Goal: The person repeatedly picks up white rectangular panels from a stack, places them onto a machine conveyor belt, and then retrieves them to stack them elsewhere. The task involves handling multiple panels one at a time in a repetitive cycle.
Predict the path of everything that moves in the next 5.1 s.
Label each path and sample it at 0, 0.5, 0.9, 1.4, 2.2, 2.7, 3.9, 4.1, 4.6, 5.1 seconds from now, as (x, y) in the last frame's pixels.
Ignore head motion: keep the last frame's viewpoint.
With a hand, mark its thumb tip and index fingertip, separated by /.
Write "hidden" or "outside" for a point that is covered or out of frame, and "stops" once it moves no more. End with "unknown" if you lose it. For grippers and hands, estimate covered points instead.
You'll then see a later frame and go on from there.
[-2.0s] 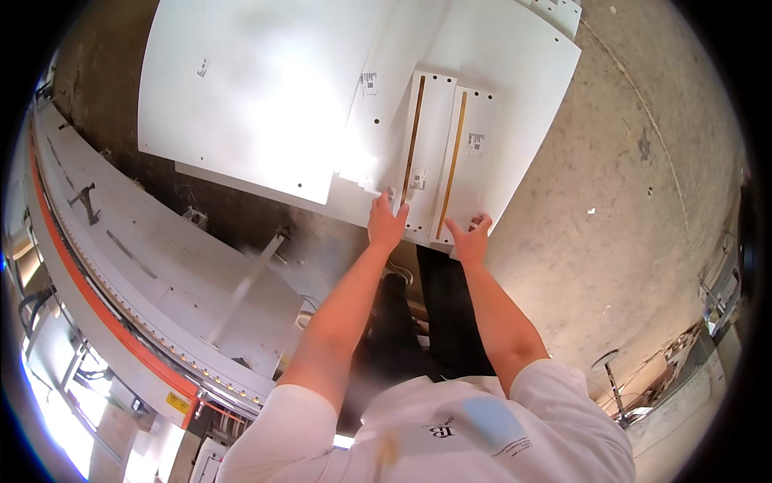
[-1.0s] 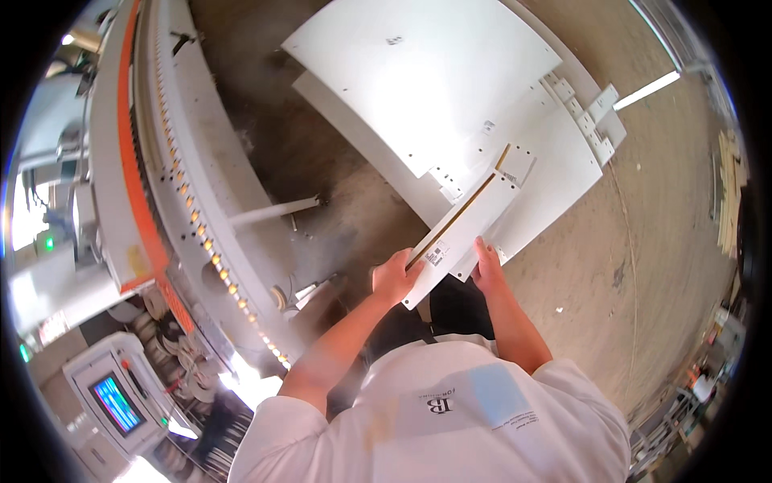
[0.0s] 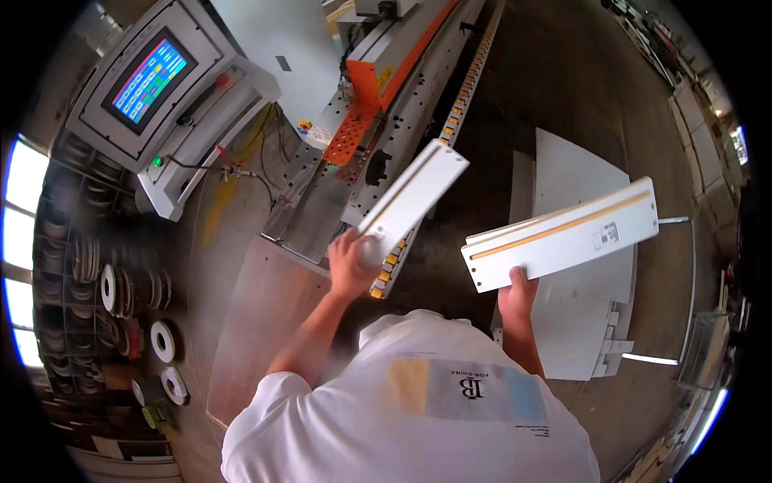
narrow white panel with dark groove: (410, 199) (334, 178) (334, 172) hidden hidden hidden hidden hidden hidden hidden
narrow white panel with tan groove: (564, 237) (527, 257) (535, 262) (530, 256) (357, 189) (329, 186) (328, 189) (328, 188) (334, 181) (333, 175)
narrow white panel with brown groove: (549, 220) (520, 242) (527, 247) (525, 252) (522, 260) (511, 255) (507, 259) (507, 259) (507, 256) (513, 260)
left hand: (376, 266)/(369, 238) (332, 212)/(319, 198) (346, 177)/(334, 162) (483, 296)/(492, 258) (345, 246)/(336, 228) (323, 227)/(311, 214) (323, 227)/(308, 213) (324, 226)/(309, 212) (330, 212)/(315, 198) (342, 188)/(327, 173)
right hand: (518, 268)/(523, 247) (522, 263)/(515, 247) (532, 266)/(523, 252) (525, 265)/(516, 251) (518, 262)/(516, 254) (508, 258)/(505, 251) (512, 259)/(500, 253) (512, 258)/(501, 252) (511, 256)/(503, 251) (515, 260)/(510, 255)

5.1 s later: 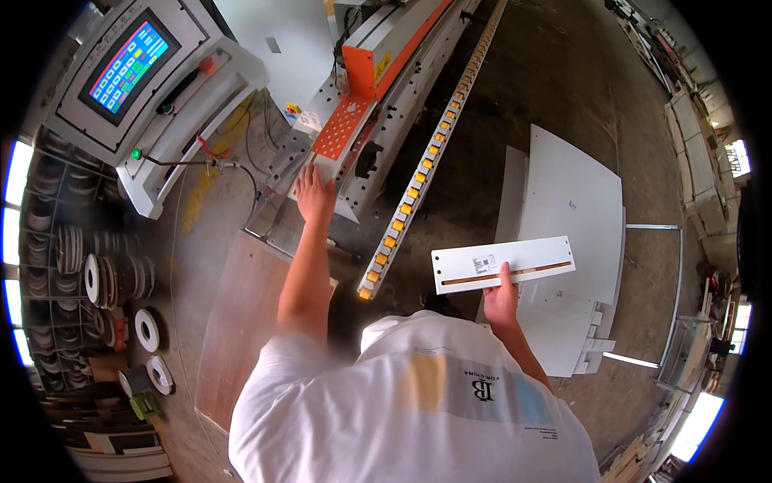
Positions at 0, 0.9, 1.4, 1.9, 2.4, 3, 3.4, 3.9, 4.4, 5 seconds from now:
narrow white panel with brown groove: (504, 264) (494, 252) (392, 193) (318, 181) (317, 178) (316, 180) (316, 178) (316, 179) (323, 163) hidden
left hand: (331, 180)/(315, 165) (449, 300)/(461, 267) (370, 249)/(366, 228) (313, 215)/(304, 200) (313, 214)/(303, 199) (311, 215)/(300, 202) (312, 215)/(301, 202) (312, 214)/(301, 201) (331, 180)/(319, 168) (404, 244)/(412, 229)
right hand: (506, 265)/(501, 259) (479, 266)/(477, 260) (485, 269)/(484, 259) (471, 303)/(478, 292) (471, 319)/(477, 309) (472, 318)/(477, 307) (471, 319)/(475, 310) (469, 316)/(474, 306) (475, 318)/(481, 310) (470, 327)/(479, 321)

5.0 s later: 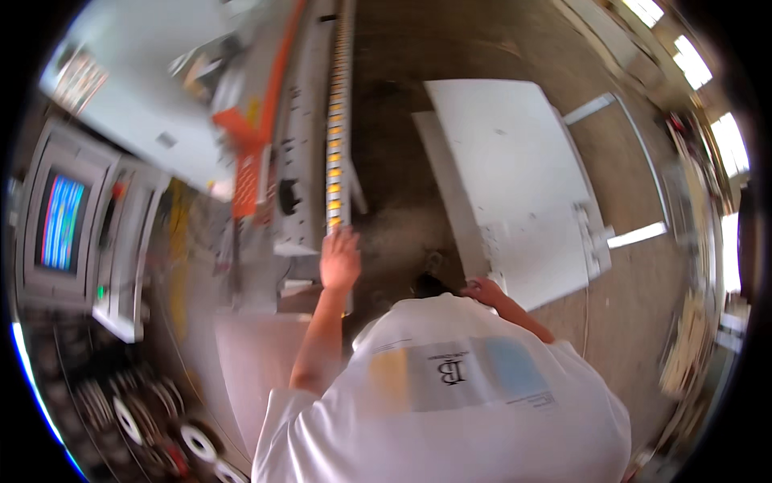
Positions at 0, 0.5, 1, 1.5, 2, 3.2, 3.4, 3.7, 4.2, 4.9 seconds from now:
long white panel with drilled holes: (538, 225) (538, 225) (538, 225) (542, 224) (539, 228) (545, 234) (528, 203) (434, 181) (302, 209) (287, 140)
left hand: (356, 252)/(354, 235) (347, 250)/(349, 236) (334, 248)/(307, 235) (321, 255)/(292, 248) (313, 261)/(285, 257) (330, 255)/(302, 254) (338, 250)/(317, 250) (349, 246)/(328, 241) (341, 233)/(310, 239) (315, 201)/(289, 214)
right hand: (462, 293)/(469, 282) (452, 291)/(457, 284) (480, 293)/(478, 296) (511, 249)/(509, 259) (515, 256)/(516, 270) (550, 280)/(541, 293) (549, 245)/(542, 260) (490, 196)/(487, 212) (381, 177)/(386, 189) (370, 165)/(361, 161)

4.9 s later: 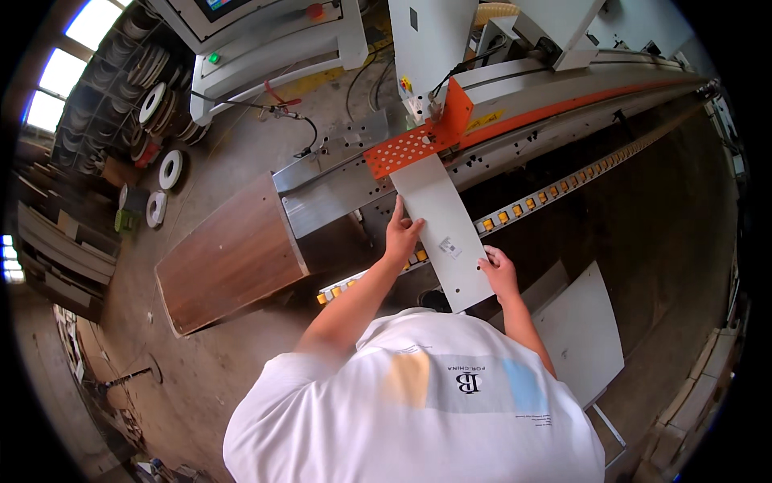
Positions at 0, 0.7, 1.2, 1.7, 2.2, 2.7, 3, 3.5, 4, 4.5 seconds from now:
long white panel with drilled holes: (442, 229) (542, 225) (638, 336) (638, 336) (638, 336) (638, 336) (638, 336) (638, 336) hidden hidden
large white panel: (575, 338) (575, 338) (575, 338) (575, 338) (575, 338) (575, 338) (575, 338) (575, 338) (549, 363) (534, 370)
left hand: (422, 221)/(399, 197) (455, 207)/(454, 189) (388, 252)/(389, 248) (386, 252)/(385, 253) (388, 248)/(377, 253) (388, 286)/(389, 270) (412, 342)/(417, 332) (452, 337)/(451, 335) (514, 332)/(505, 324) (481, 349)/(474, 342)
right hand: (480, 261)/(483, 248) (540, 234)/(546, 225) (450, 334)/(456, 329) (412, 394)/(409, 385) (401, 413)/(399, 408) (426, 409)/(422, 407) (424, 408)/(420, 407) (410, 413)/(402, 411) (397, 407)/(388, 403) (435, 418)/(429, 416)

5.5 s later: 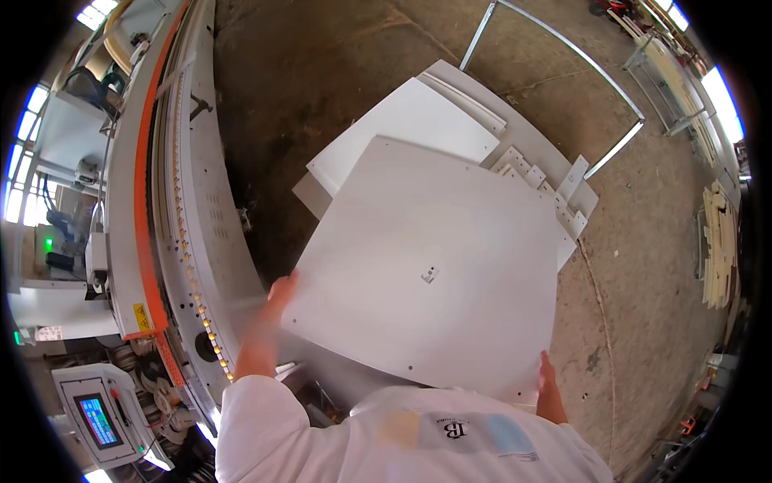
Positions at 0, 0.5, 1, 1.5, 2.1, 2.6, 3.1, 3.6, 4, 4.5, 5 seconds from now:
large white panel: (429, 266) (432, 299) (361, 347) (316, 381) (300, 405) (289, 412) (280, 397) (259, 370) (246, 338) (235, 295) (195, 115)
left hand: (295, 267)/(293, 281) (299, 326)/(298, 336) (251, 398)/(259, 402) (265, 459)/(278, 460) (299, 471)/(281, 464) (287, 473)/(271, 466) (279, 462)/(262, 455) (255, 432)/(239, 424) (239, 409)/(224, 401) (229, 374)/(219, 368) (396, 401)/(395, 386)
right hand: (544, 350)/(535, 360) (571, 342)/(562, 348) (535, 358)/(525, 355) (513, 356)/(505, 350) (469, 412)/(469, 404) (448, 427)/(454, 416) (444, 411)/(447, 404) (415, 375)/(417, 367) (394, 339)/(407, 332) (406, 307)/(423, 298) (387, 375)/(366, 382)

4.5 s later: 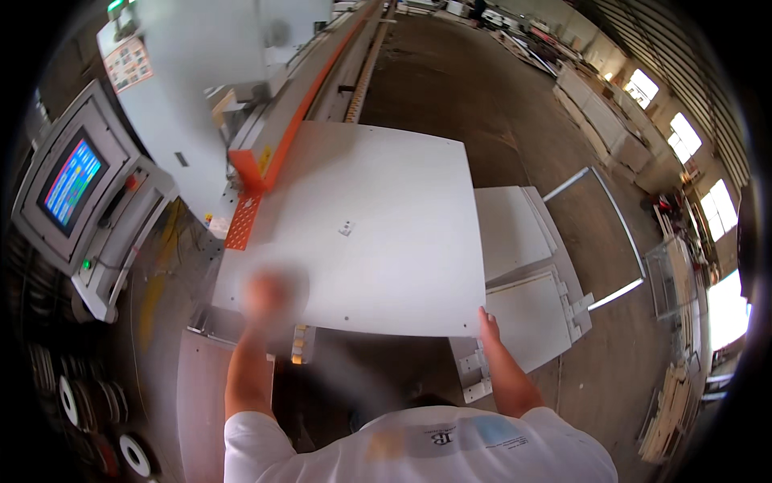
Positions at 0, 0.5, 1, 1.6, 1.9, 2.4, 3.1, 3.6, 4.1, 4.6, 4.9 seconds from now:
large white panel: (356, 223) (384, 83) stops
square white grooved panel: (526, 324) (526, 324) (526, 324) (510, 325) (508, 328) (512, 328) (524, 351) (469, 327) (368, 317) (309, 316) (297, 308)
left hand: (280, 286)/(276, 273) (459, 373)/(466, 358) (383, 389)/(374, 385) (423, 417)/(417, 414) (408, 412)/(401, 411) (427, 394)/(422, 395) (483, 355)/(481, 355) (445, 382)/(445, 374) (353, 416)/(359, 403) (311, 398)/(323, 398) (318, 412)/(329, 405)
right hand: (480, 309)/(482, 314) (445, 356)/(420, 358) (470, 390)/(456, 394) (491, 379)/(481, 391) (492, 384)/(485, 397) (501, 390)/(486, 397) (515, 426)/(498, 432) (511, 382)/(494, 383) (464, 347)/(449, 357) (382, 369)/(387, 369) (360, 368)/(373, 370)

